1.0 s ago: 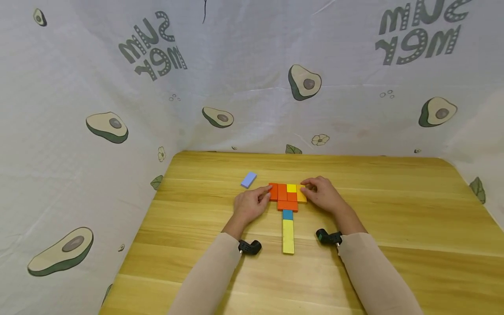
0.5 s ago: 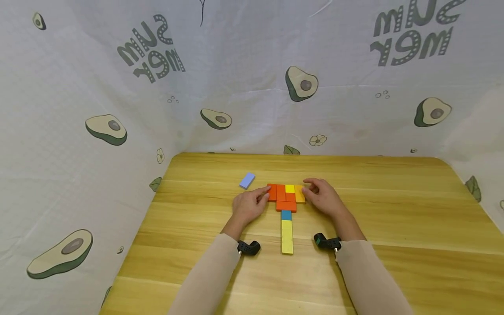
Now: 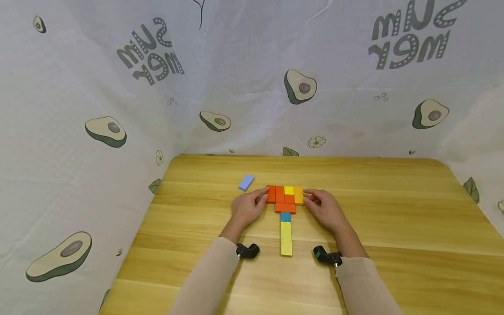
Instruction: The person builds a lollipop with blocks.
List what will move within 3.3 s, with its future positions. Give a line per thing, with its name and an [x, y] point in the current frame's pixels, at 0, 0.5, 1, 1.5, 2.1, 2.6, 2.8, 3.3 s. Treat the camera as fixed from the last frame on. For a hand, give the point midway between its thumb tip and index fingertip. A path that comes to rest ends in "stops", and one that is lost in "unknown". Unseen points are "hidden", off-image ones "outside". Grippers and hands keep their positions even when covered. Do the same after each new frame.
light blue rectangular block: [247, 182] [247, 182] [247, 181] [250, 182] [271, 179] [282, 178] [285, 182] [285, 182]
left hand: [277, 192] [262, 185] [253, 187] [255, 187] [275, 181] [286, 178] stops

